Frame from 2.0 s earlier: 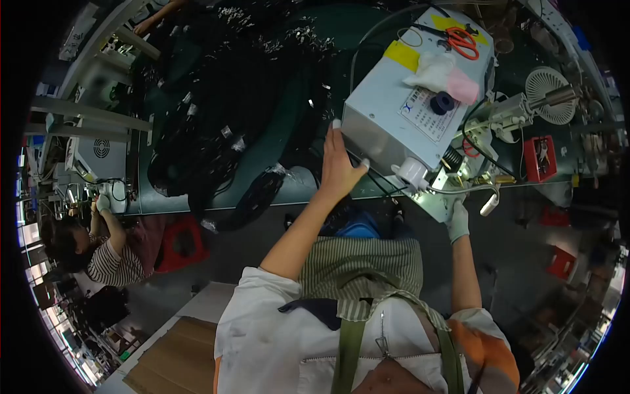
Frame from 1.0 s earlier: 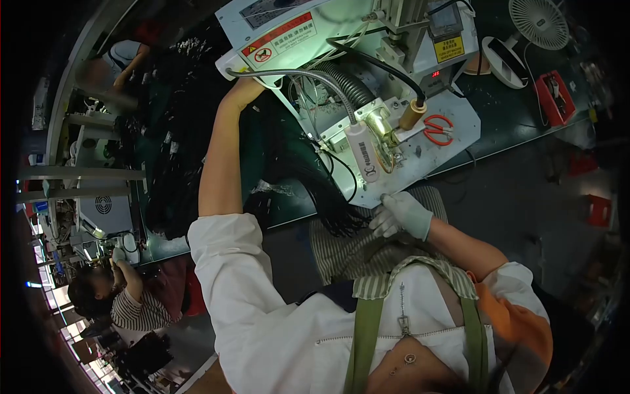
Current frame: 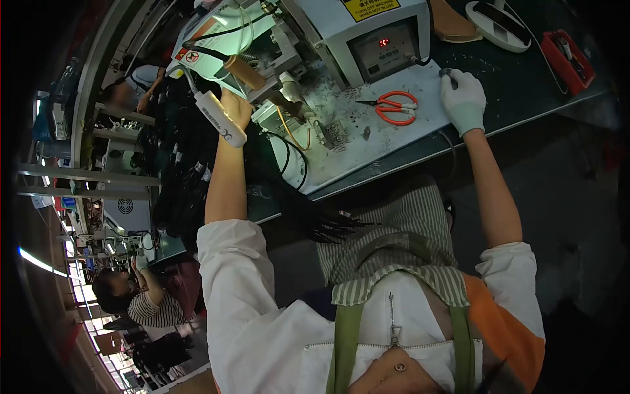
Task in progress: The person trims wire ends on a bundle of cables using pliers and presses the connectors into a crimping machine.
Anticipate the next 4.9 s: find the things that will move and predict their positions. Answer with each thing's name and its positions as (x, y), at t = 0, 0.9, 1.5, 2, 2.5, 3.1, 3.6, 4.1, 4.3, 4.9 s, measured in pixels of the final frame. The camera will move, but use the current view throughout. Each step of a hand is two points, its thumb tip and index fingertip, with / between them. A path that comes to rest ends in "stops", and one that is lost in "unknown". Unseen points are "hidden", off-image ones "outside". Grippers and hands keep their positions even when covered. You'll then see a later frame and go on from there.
orange-handled cutting pliers: (393, 107) (358, 113) (303, 127) hidden hidden hidden hidden hidden hidden hidden
pale blue crimping machine: (315, 59) (314, 72) stops
left hand: (226, 83)/(237, 76) (211, 61)/(217, 55) (217, 53)/(227, 48) unknown
right hand: (448, 75)/(448, 74) (375, 119)/(369, 104) (300, 110)/(305, 95) (309, 97)/(317, 88) (316, 99)/(325, 92) (320, 95)/(331, 91) (325, 93)/(336, 91) (328, 93)/(340, 92) stops

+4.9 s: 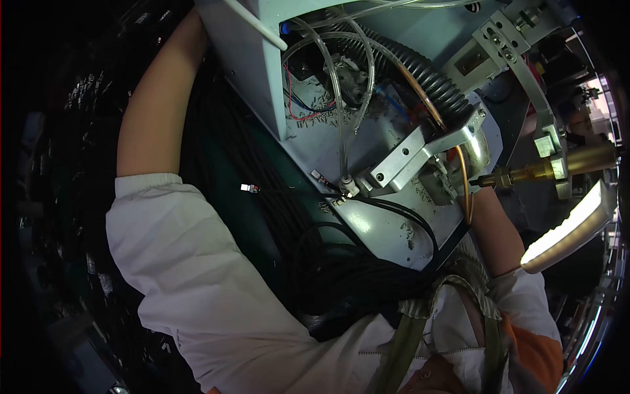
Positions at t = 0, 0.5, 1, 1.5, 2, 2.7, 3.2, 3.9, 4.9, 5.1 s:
orange-handled cutting pliers: hidden hidden hidden (515, 193) (531, 248) (539, 229) (596, 263) (505, 234) (457, 189) (459, 189)
single black cable with connector: (406, 210) (406, 210) (406, 210) (406, 210) (383, 214) outside (513, 276) (424, 264) (410, 214) (413, 213)
single black cable with connector: (399, 213) (399, 213) (399, 213) (399, 213) (373, 218) outside (506, 290) (418, 291) (395, 249) (388, 237)
right hand: (433, 127)/(419, 124) (435, 123)/(421, 123) (428, 115)/(413, 117) (515, 184)/(491, 174) (536, 247)/(522, 234) (543, 226)/(535, 210) (589, 279)/(603, 243) (507, 242)/(491, 222) (465, 197)/(439, 164) (468, 196)/(442, 163)

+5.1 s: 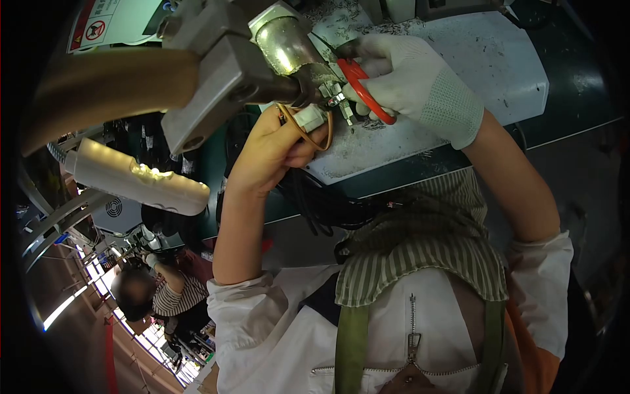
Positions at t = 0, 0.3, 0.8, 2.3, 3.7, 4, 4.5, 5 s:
orange-handled cutting pliers: (359, 83) (360, 82) (360, 83) (407, 180) (364, 82) (364, 83) (362, 84) (455, 148)
single black cable with connector: (323, 102) (322, 103) (329, 102) (376, 203) (330, 99) (330, 102) (332, 103) (346, 221)
single black cable with connector: (282, 116) hidden hidden (316, 199) hidden hidden hidden (309, 213)
left hand: (318, 115)/(317, 129) (327, 106)/(321, 117) (321, 110)/(318, 112) (360, 218)/(358, 209) (327, 112)/(326, 115) (327, 117)/(324, 119) (327, 114)/(322, 119) (340, 210)/(353, 190)
right hand: (346, 89)/(352, 51) (345, 88)/(352, 52) (348, 86)/(356, 61) (386, 194)/(386, 160) (349, 87)/(359, 54) (352, 90)/(358, 63) (353, 91)/(356, 62) (452, 152)/(444, 110)

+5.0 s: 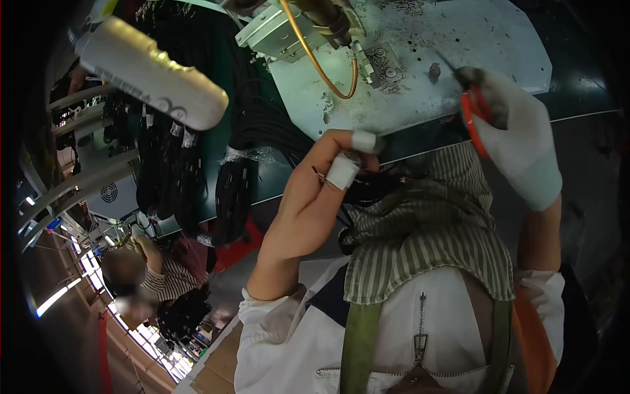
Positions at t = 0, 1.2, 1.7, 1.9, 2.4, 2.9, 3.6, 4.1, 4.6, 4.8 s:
orange-handled cutting pliers: (472, 108) (481, 185) (433, 209) (439, 225) (440, 224) (439, 232) (429, 212) (462, 172) (403, 58) (401, 57)
single black cable with connector: (366, 175) hidden (494, 145) stops
single black cable with connector: (321, 176) (442, 197) (400, 179) (406, 173) (396, 178) (402, 168) (405, 158) (357, 126) (345, 62) (350, 64)
left hand: (361, 161)/(373, 145) (438, 215)/(429, 179) (399, 195)/(376, 176) (398, 190)/(380, 172) (389, 189)/(379, 164) (399, 179)/(379, 159) (404, 175)/(389, 159) (355, 137)/(353, 125) (335, 70)/(327, 83) (341, 68)/(333, 82)
right hand: (470, 111)/(461, 72) (467, 192)/(476, 142) (437, 212)/(434, 171) (423, 224)/(428, 184) (424, 229)/(422, 190) (422, 235)/(425, 194) (424, 201)/(422, 164) (438, 161)/(429, 150) (372, 49)/(390, 61) (371, 47)/(388, 63)

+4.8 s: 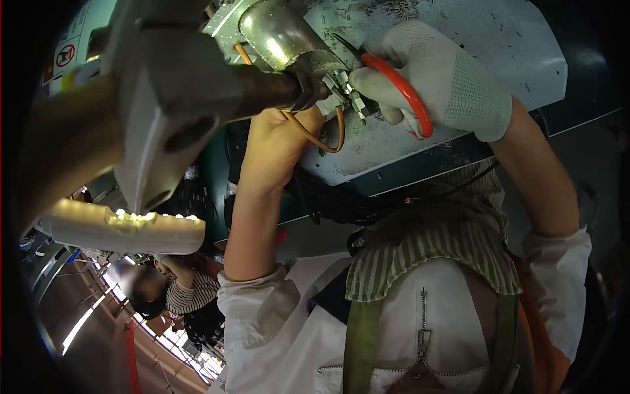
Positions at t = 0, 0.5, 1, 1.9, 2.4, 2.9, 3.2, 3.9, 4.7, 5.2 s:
orange-handled cutting pliers: (392, 82) (390, 83) (392, 87) (518, 227) (338, 299) (191, 273) (240, 347) (389, 283) (579, 259) (450, 289)
bundle of black cables: (315, 195) (315, 195) (315, 195) (315, 195) (265, 299) (128, 312) (151, 310) (242, 232) (352, 263) (315, 243)
single black cable with connector: (333, 97) (338, 101) (334, 95) (377, 226) hidden hidden hidden hidden hidden hidden
left hand: (324, 103)/(316, 122) (318, 104)/(321, 116) (321, 110)/(327, 115) (339, 265)/(362, 226) (270, 286)/(263, 288) (92, 345)/(98, 345) (62, 294)/(69, 297) (230, 214)/(205, 204) (453, 272)/(453, 253) (416, 268)/(425, 244)
right hand: (353, 77)/(377, 88) (364, 90)/(379, 94) (370, 91)/(389, 102) (501, 211)/(511, 201) (318, 292)/(312, 280) (184, 284)/(178, 266) (230, 351)/(232, 344) (369, 286)/(362, 277) (585, 250)/(585, 213) (429, 277)/(425, 248)

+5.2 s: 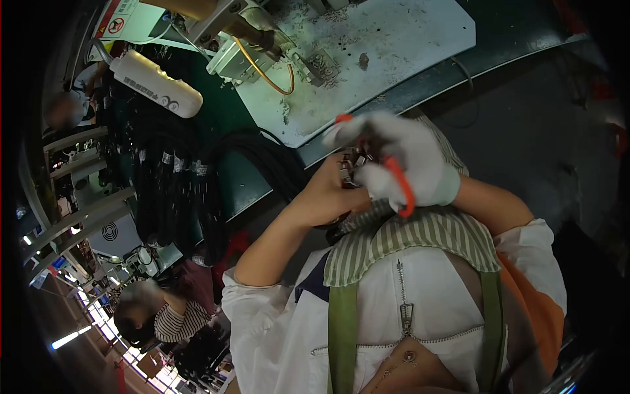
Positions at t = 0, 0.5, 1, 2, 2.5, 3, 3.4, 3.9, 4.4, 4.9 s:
orange-handled cutting pliers: (392, 175) (400, 164) (432, 133) (391, 174) (400, 187) (375, 189) (379, 157) (333, 56) (334, 51) (336, 57)
bundle of black cables: (276, 163) (276, 159) (282, 155) (263, 141) (265, 138) (257, 145) (258, 148) (288, 144) stops
left hand: (371, 196)/(375, 176) (362, 180)/(358, 159) (369, 174)/(364, 146) (353, 157)/(336, 144) (358, 167)/(337, 146) (340, 166)/(325, 153) (284, 141)/(287, 142) (287, 74)/(285, 78) (293, 66)/(290, 75) (295, 70)/(290, 74)
right hand: (367, 163)/(354, 136) (378, 158)/(386, 148) (405, 136)/(407, 142) (387, 165)/(378, 139) (376, 181)/(377, 166) (361, 179)/(362, 161) (351, 150)/(358, 150) (307, 52)/(323, 62) (302, 49)/(319, 60) (312, 58)/(328, 63)

